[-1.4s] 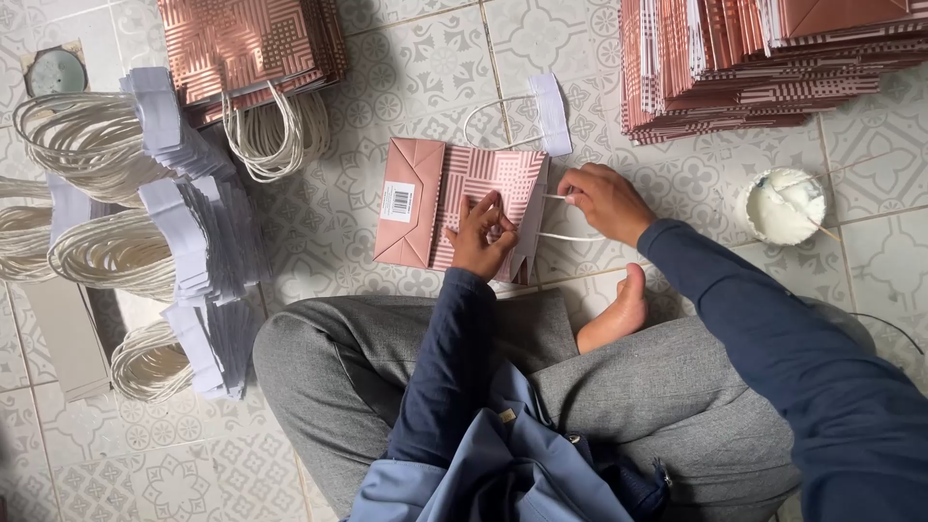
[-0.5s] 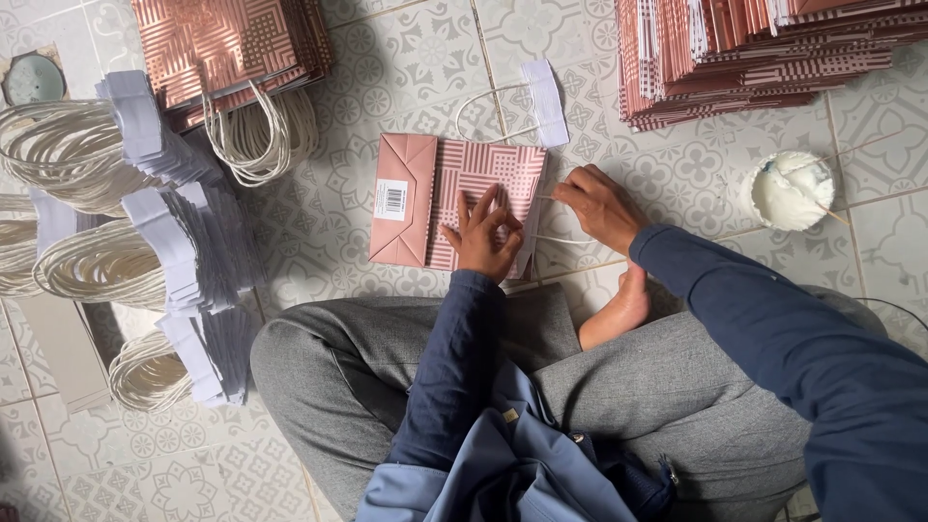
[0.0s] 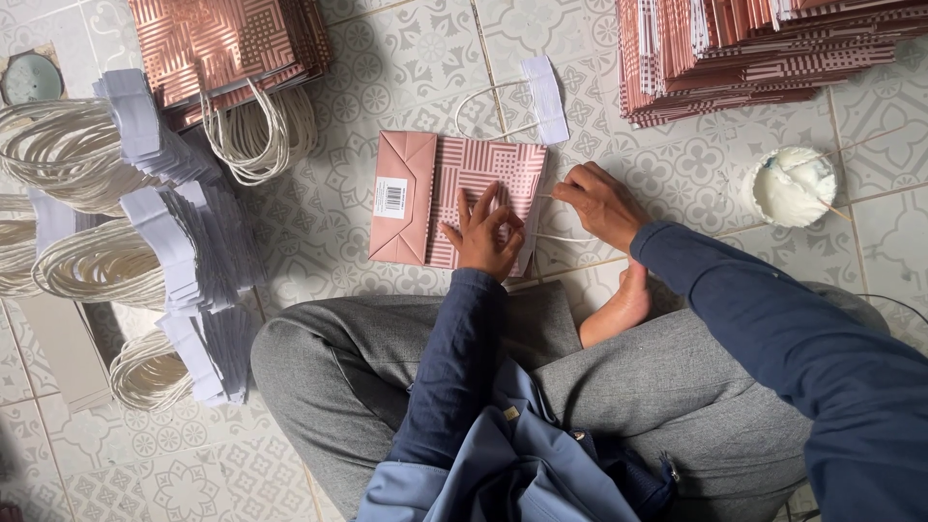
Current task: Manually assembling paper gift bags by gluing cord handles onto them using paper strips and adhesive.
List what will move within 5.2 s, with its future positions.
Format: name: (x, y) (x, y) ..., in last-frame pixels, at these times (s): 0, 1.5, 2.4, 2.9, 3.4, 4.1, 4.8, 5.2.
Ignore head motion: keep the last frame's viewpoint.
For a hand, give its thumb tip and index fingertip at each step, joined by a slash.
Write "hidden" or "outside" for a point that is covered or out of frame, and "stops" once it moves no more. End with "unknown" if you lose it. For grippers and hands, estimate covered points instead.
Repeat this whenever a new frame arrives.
rose-gold patterned paper bag: (455, 202) (459, 199) (455, 200) (455, 196) (453, 175) (459, 168) stops
white cord handle with paper strip: (563, 219) (572, 218) (580, 214) (574, 197) (582, 184) (534, 181) (529, 191) (533, 191)
white cord handle with paper strip: (518, 106) (518, 106) (553, 42) (710, 141) (714, 137) (663, 189) (555, 193) (551, 211)
left hand: (519, 235)/(518, 232) (529, 208)/(537, 178) (552, 202)/(538, 161) (476, 137)/(486, 127) (481, 272)/(482, 248) (502, 206)/(504, 175) (502, 214)/(504, 209) (504, 215)/(505, 208)
right hand: (570, 194)/(555, 198) (565, 194)/(558, 192) (582, 58)/(620, 50) (697, 129)/(718, 109) (728, 142)/(738, 122) (691, 179)/(683, 172) (564, 172)/(563, 168) (560, 184)/(560, 180)

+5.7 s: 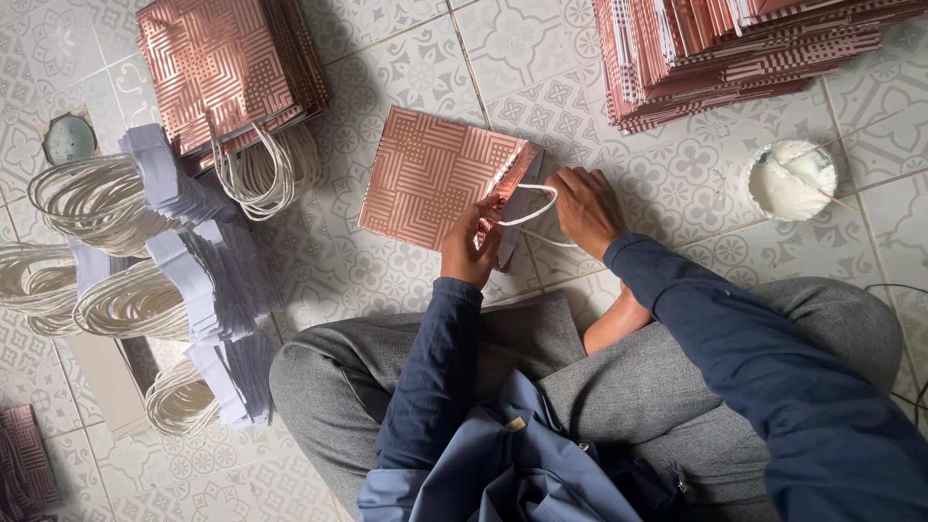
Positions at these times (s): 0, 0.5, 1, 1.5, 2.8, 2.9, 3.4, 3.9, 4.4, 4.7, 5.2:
rose-gold patterned paper bag: (450, 183) (448, 183) (449, 184) (449, 183) (441, 182) (439, 181) (437, 184) (443, 193) (445, 164) (264, 36) (197, 58)
white cord handle with paper strip: (526, 203) (527, 203) (531, 205) (537, 207) (561, 229) (559, 230) (549, 234) (539, 237) (545, 254) (352, 179) (255, 171)
white cord handle with paper strip: (548, 222) (548, 224) (549, 227) (550, 228) (562, 238) (560, 238) (550, 240) (540, 242) (548, 256) (354, 182) (257, 174)
rose-gold paper bag with barcode: (805, 6) (805, 6) (805, 6) (805, 6) (805, 6) (805, 6) (805, 6) (805, 6) (805, 6) outside outside
left hand: (498, 228)/(500, 220) (499, 230)/(501, 222) (500, 232)/(504, 224) (504, 230)/(507, 225) (532, 196)/(531, 161) (528, 202)/(523, 162) (438, 179)/(433, 149) (484, 261)/(434, 253) (452, 258)/(414, 229) (278, 146)/(220, 107) (172, 126)/(158, 112)
right hand: (557, 192)/(552, 192) (555, 192)/(550, 192) (551, 194)/(553, 193) (549, 196)/(552, 196) (494, 175)/(484, 145) (461, 191)/(450, 150) (476, 149)/(468, 110) (462, 183)/(454, 134) (539, 160)/(541, 133) (355, 80)/(365, 27) (287, 93)/(299, 39)

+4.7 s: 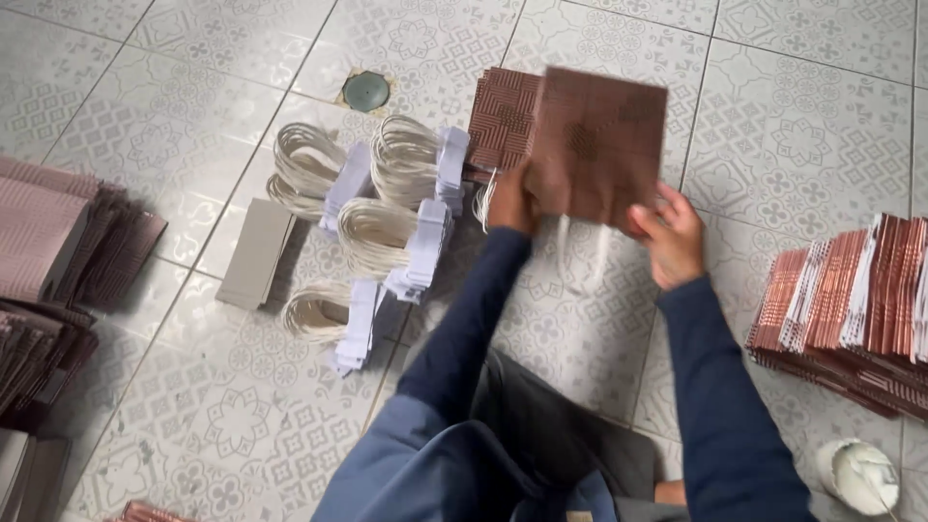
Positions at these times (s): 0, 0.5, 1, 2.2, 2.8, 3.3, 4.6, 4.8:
rose-gold patterned paper bag: (596, 146) (527, 122) (531, 129) stops
white cord handle with paper strip: (583, 258) (512, 205) (529, 208) (529, 208) hidden hidden hidden hidden
white cord handle with paper strip: (583, 261) (511, 208) (527, 212) (527, 212) hidden hidden hidden hidden
rose-gold paper bag with barcode: outside outside outside (851, 262) (613, 309) stops
left hand: (531, 200)/(524, 157) (487, 145)/(486, 132) (880, 301)/(896, 261) (704, 274)/(692, 248) (570, 292)/(564, 265) (297, 298)/(275, 274) (283, 300)/(278, 291) (279, 301)/(274, 292)
right hand: (635, 208)/(658, 185) (555, 174)/(586, 153) outside outside (635, 344)/(652, 317) (364, 331)/(384, 298) (368, 327)/(372, 291) (365, 330)/(373, 289)

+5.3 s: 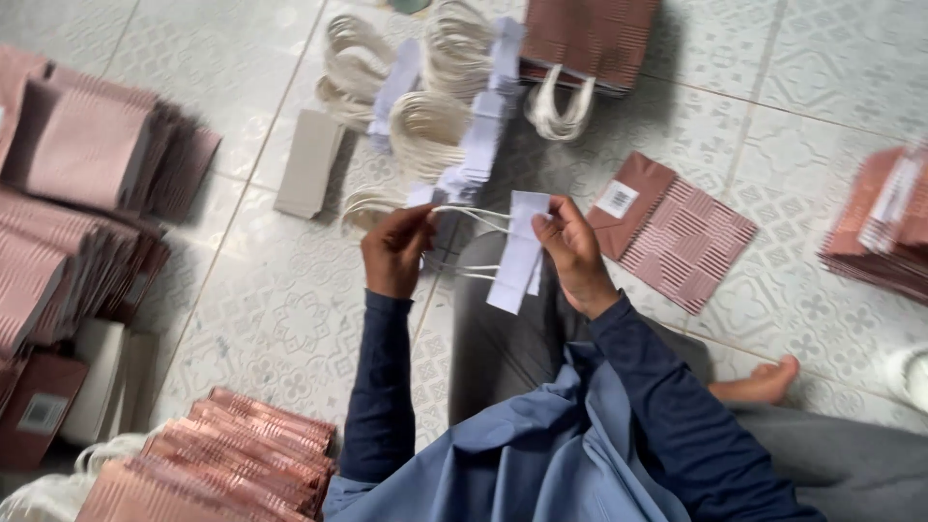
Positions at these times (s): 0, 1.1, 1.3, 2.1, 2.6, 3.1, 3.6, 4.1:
white cord handle with paper strip: (493, 249) (800, 339) (806, 341) (848, 320) (892, 337) (912, 344) (898, 336) (897, 346)
white cord handle with paper strip: (508, 242) (804, 306) stops
left hand: (436, 217)/(435, 207) (767, 323)/(804, 300) (760, 359)/(814, 340) (838, 326)/(850, 312) (891, 321)/(896, 339) (917, 332)/(927, 346) (893, 325)/(912, 338) (897, 338)/(909, 349)
right hand: (538, 220)/(533, 207) outside outside outside outside outside outside outside

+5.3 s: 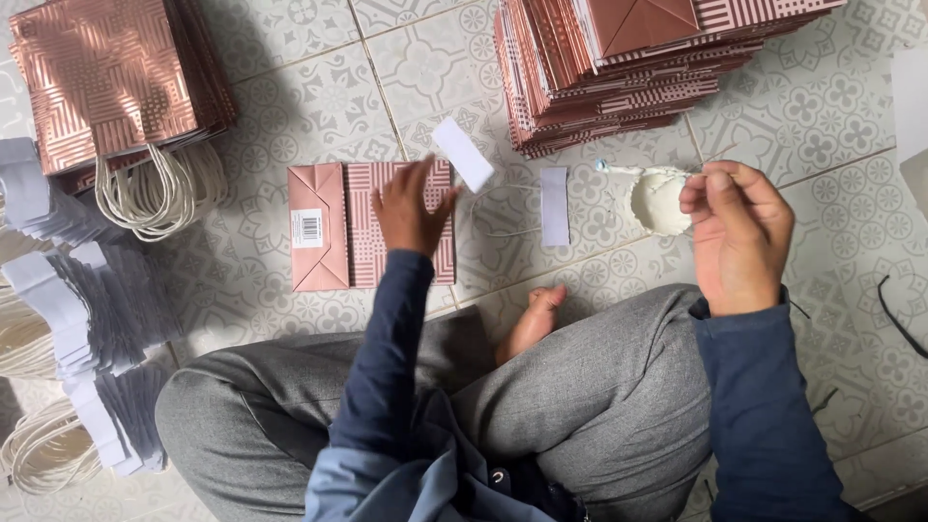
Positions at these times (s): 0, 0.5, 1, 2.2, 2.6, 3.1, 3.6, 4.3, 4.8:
white cord handle with paper strip: (447, 165) (425, 104) (467, 132) stops
thin glue applicator stick: (647, 171) (642, 172) (571, 190) (563, 205) (582, 237) (568, 174) (566, 209) (595, 230) (589, 229)
left hand: (459, 191)/(432, 158) (406, 91)/(405, 125) (543, 237)/(530, 190) (539, 242)/(522, 207) stops
right hand: (715, 178)/(709, 170) (699, 175)/(692, 170) (595, 173)/(591, 168) (571, 230)/(565, 232) (596, 251)/(586, 251) (577, 171)/(570, 169) (574, 199)/(569, 198) (594, 224)/(585, 224) (598, 226)/(583, 228)

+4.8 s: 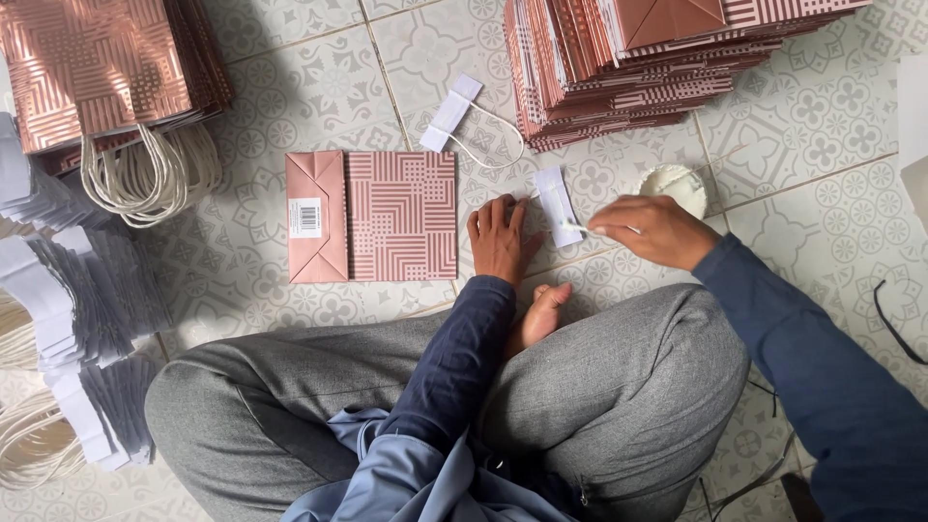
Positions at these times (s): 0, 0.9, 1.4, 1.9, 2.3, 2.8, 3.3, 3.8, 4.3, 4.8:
rose-gold paper bag with barcode: (371, 216) (371, 216) (371, 216) (371, 216) (371, 216) (371, 216) (371, 216) (371, 216) (353, 217) (351, 218)
white cord handle with paper strip: (539, 212) (535, 212) (534, 213) (534, 217) (549, 218) (543, 222) (554, 228) (557, 199) (550, 203) (453, 242)
thin glue applicator stick: (593, 228) (694, 205) (697, 205) (695, 208) (704, 201) (703, 205) (702, 210) (692, 204) stops
left hand: (539, 238)/(524, 204) (534, 239)/(520, 204) (532, 241)/(519, 203) (537, 244)/(517, 206) (557, 246)/(531, 210) (555, 254)/(529, 213) (556, 259)/(541, 218) (511, 254)/(511, 228) (426, 237)/(402, 210) (403, 240)/(404, 238)
right hand: (602, 225)/(586, 226) (731, 231)/(725, 212) (715, 231)/(713, 215) (717, 235)/(714, 220) (716, 235)/(728, 214) (723, 228)/(742, 205) (747, 212)/(755, 197) (555, 217)/(557, 208) (524, 188)/(529, 170) (469, 229)/(464, 221)

